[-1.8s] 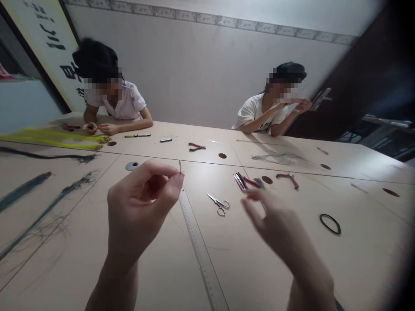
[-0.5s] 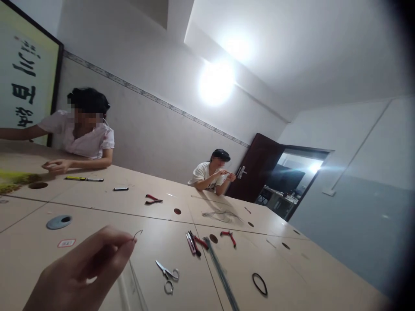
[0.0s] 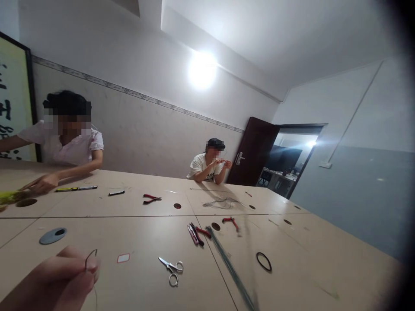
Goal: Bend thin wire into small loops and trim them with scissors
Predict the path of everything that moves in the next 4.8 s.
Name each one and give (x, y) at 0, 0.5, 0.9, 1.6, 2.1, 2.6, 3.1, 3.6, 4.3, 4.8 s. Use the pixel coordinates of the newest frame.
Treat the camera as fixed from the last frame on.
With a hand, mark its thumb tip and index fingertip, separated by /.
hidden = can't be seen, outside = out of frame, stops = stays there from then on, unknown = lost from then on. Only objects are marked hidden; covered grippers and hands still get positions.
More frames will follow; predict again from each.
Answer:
thin wire with small hooked end: hidden (134, 247) (143, 236) (165, 250) (163, 251) (162, 249) (163, 250) (164, 252) (165, 254) (166, 263)
clear plastic ruler: hidden (229, 210) (230, 248) (214, 270) (194, 259) (188, 256) (190, 258) (186, 254) (180, 249) (182, 252)

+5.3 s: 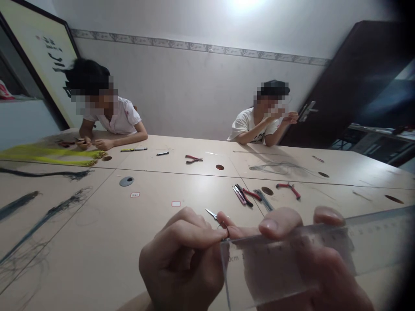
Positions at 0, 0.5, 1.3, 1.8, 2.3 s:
thin wire with small hooked end: (227, 232) (225, 232) (222, 228) (222, 231) (217, 214)
clear plastic ruler: (327, 259) (325, 260) (325, 260) (325, 258) (331, 250)
left hand: (219, 231)/(231, 250) (217, 229)/(228, 252) (218, 229)/(225, 248) (218, 231)/(230, 249) (211, 219)/(215, 235)
right hand: (325, 249)/(332, 221) (329, 252)/(341, 224) (323, 243)/(331, 219) (322, 245)/(325, 223) (335, 240)/(342, 216)

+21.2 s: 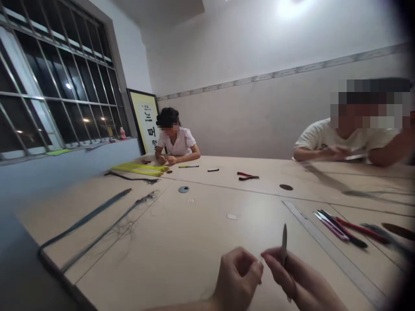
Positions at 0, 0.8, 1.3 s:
thin wire with small hooked end: (261, 262) (260, 253) (262, 255)
small silver scissors: (284, 255) (288, 257) (295, 251)

